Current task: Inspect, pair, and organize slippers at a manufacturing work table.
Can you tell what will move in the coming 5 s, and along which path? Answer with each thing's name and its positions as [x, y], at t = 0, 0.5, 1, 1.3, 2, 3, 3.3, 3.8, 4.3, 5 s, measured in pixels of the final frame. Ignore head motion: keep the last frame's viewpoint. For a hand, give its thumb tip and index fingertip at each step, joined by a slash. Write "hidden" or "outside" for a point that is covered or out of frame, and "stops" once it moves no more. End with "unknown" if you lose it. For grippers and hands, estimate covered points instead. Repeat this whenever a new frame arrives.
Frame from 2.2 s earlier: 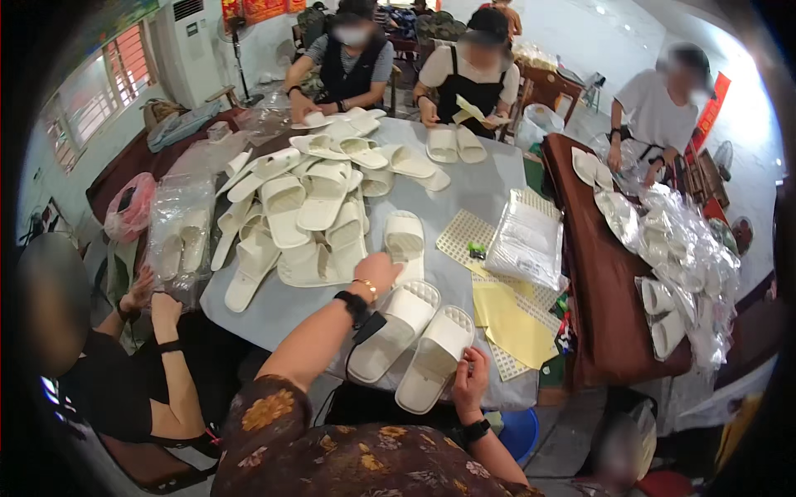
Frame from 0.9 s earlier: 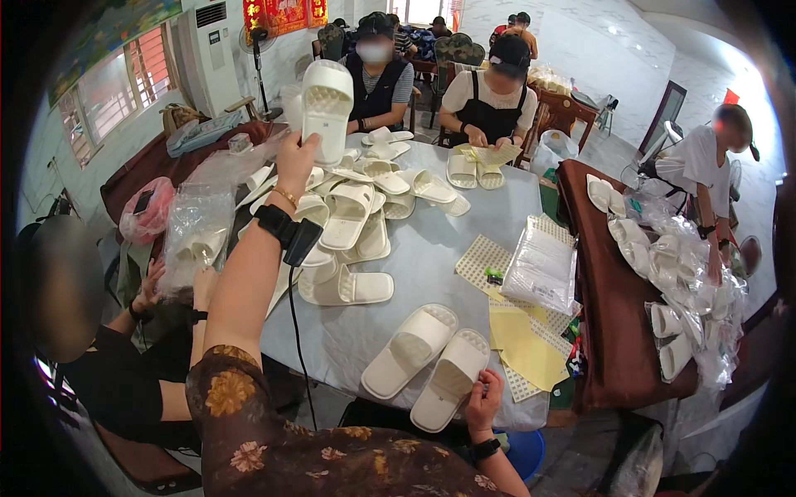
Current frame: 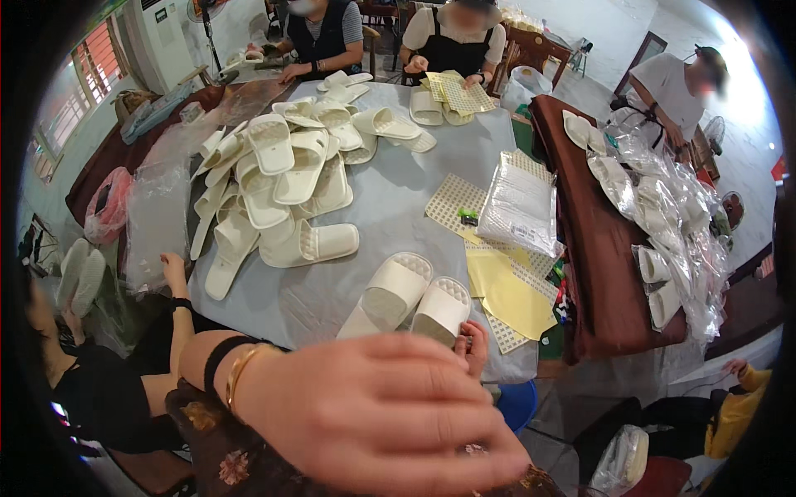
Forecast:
pair of white slippers with textured insoles: [414, 304] [414, 304] [414, 304] [411, 317] [405, 318] [350, 285] [352, 290] [358, 294] [366, 296] [392, 292]
left hand: [468, 448]/[512, 448] outside/[589, 485] [399, 344]/[428, 338] [390, 351]/[386, 327] [413, 316]/[396, 315] [329, 314]/[348, 298] [329, 320]/[347, 305] [337, 322]/[354, 307] [343, 323]/[359, 308] [375, 289]/[382, 280]
right hand: [461, 337]/[464, 326] [462, 336]/[464, 326] [460, 337]/[462, 327] [458, 337]/[461, 326] [444, 336]/[452, 319] [448, 332]/[450, 315] [430, 338]/[434, 315] [425, 350]/[426, 324] [429, 353]/[432, 328] [443, 341]/[448, 315]

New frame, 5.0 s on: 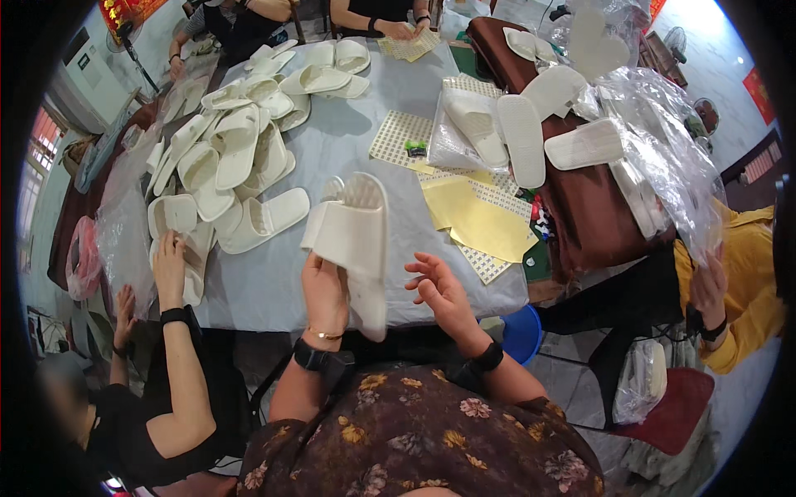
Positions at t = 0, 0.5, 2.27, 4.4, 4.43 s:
pair of white slippers with textured insoles: [351, 246] [373, 255] [373, 255] [336, 275] [340, 276]
left hand: [332, 247]/[339, 236] [310, 323]/[297, 269] [358, 356]/[343, 330] [327, 268]/[327, 269] [330, 270]/[330, 272]

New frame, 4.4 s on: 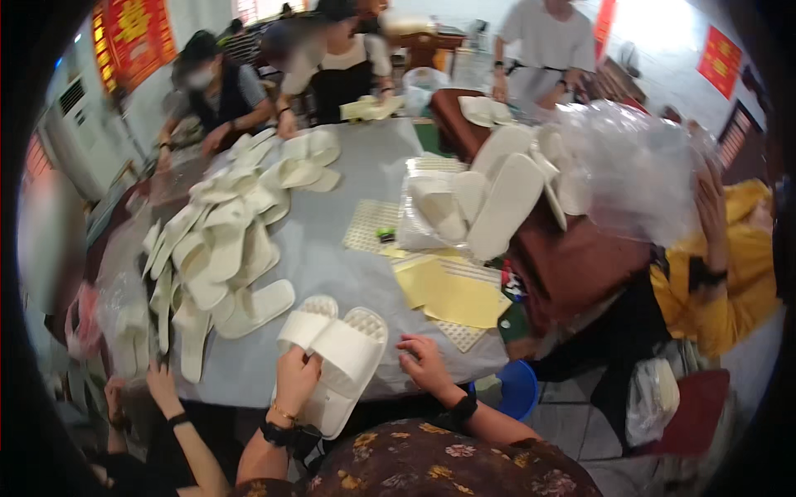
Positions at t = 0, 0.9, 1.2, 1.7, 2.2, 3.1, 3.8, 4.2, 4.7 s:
pair of white slippers with textured insoles: [328, 357] [330, 352] [330, 352] [331, 353] [331, 352] [202, 250] [233, 255] stops
pair of white slippers with strap logos: [504, 190] [500, 188] [498, 189] [506, 177] [474, 231] [386, 315] [346, 360] [353, 338] [355, 329]
left hand: [318, 352]/[319, 354] [329, 352]/[320, 357] [331, 352]/[322, 357] [333, 350]/[325, 355] [337, 348]/[330, 356] [207, 245]/[200, 238] [322, 381]/[315, 363] [328, 352]/[311, 334] [355, 373]/[324, 343]
right hand: [404, 355]/[402, 344] [502, 213]/[523, 211] [504, 202]/[515, 204] [526, 159]/[530, 156] [530, 199]/[530, 185] [431, 325]/[435, 310] [385, 351]/[393, 313] [378, 363]/[392, 319] [388, 366]/[400, 324]

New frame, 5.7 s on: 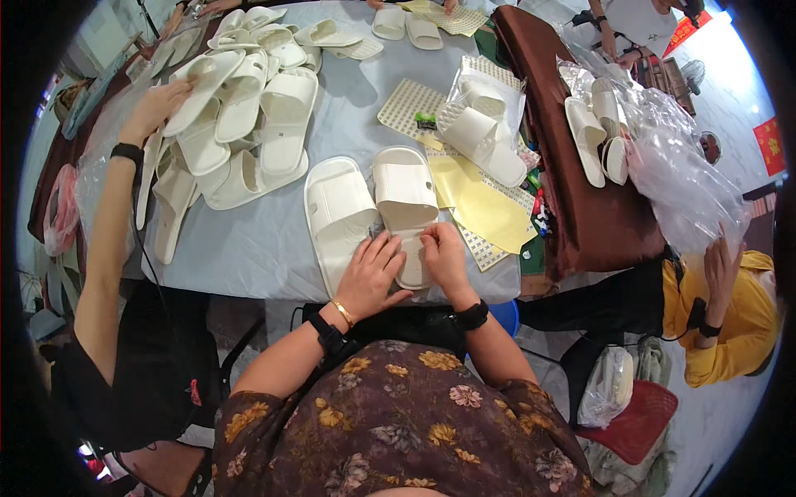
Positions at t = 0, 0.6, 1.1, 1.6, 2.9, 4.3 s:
pair of white slippers with strap logos: [373, 224] [373, 224] [373, 224] [373, 224] [374, 220] [292, 177]
left hand: [409, 291]/[402, 254] [408, 292]/[400, 256] [408, 291]/[401, 257] [374, 278]/[363, 248] [388, 212]/[369, 212] [290, 244]/[309, 228]
right hand: [421, 239]/[424, 236] [419, 241]/[421, 234] [426, 230]/[428, 220] [428, 219]/[440, 212] [426, 224]/[432, 227] [439, 223]/[434, 231]

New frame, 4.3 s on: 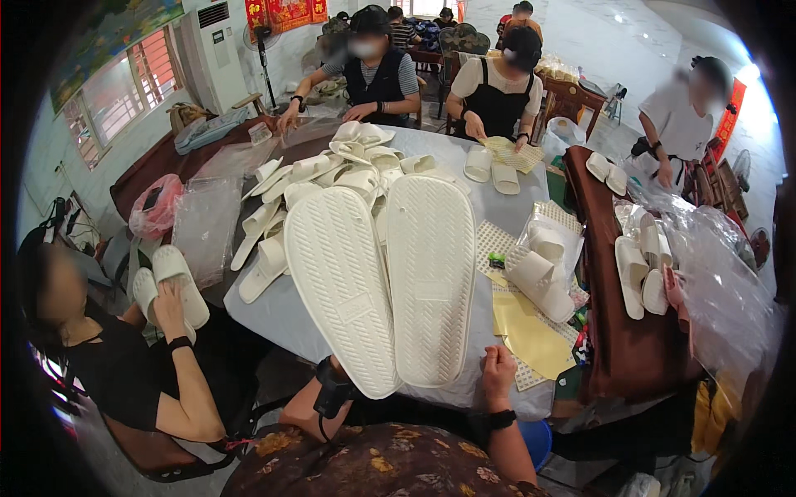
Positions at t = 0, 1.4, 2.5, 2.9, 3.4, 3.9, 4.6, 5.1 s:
pair of white slippers with strap logos: [386, 283] [388, 286] [410, 313] [401, 313] [404, 296] [452, 325] [440, 327] [441, 331]
left hand: [370, 331]/[389, 324] [376, 323]/[398, 316] [383, 330]/[406, 327] [378, 326]/[401, 321] [382, 294]/[401, 286] [437, 332]/[436, 322] [412, 341]/[412, 332] [399, 366]/[408, 349]
right hand: [492, 347]/[487, 352] [492, 348]/[487, 352] [687, 266]/[645, 229] [606, 262]/[614, 241] [498, 347]/[496, 326] [468, 359]/[477, 342] [464, 361]/[469, 341] [477, 349]/[487, 326]

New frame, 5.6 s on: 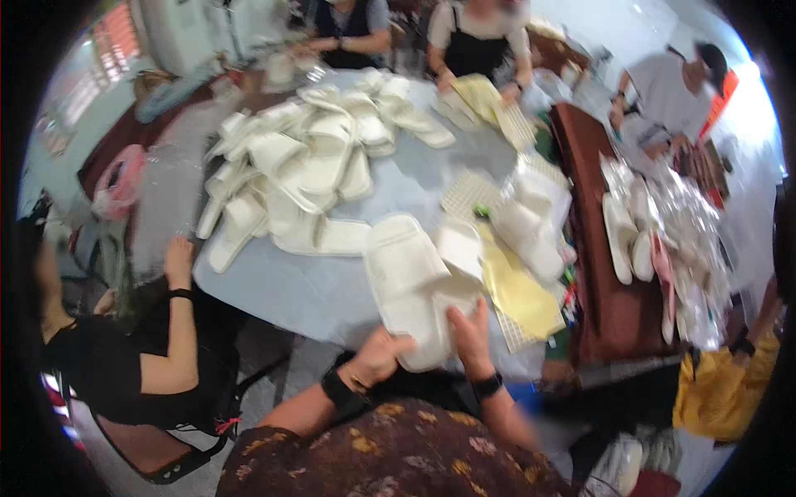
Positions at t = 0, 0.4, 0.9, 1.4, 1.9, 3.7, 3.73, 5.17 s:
pair of white slippers with strap logos: [425, 286] [422, 284] [312, 130] [315, 142] stops
pair of white slippers with textured insoles: [531, 224] [531, 224] [531, 224] [526, 224] [522, 218] [424, 288] stops
left hand: [414, 341]/[422, 320] [413, 341]/[419, 317] [294, 155]/[306, 156] [371, 318]/[375, 312] [374, 317]/[379, 313] [410, 319]/[406, 300] [419, 324]/[417, 302] [438, 327]/[439, 300]
right hand: [452, 310]/[466, 289] [461, 306]/[460, 296] [487, 296]/[479, 291] [527, 245]/[552, 230] [530, 240]/[545, 234] [455, 318]/[460, 303] [453, 315]/[457, 301] [453, 300]/[455, 300]

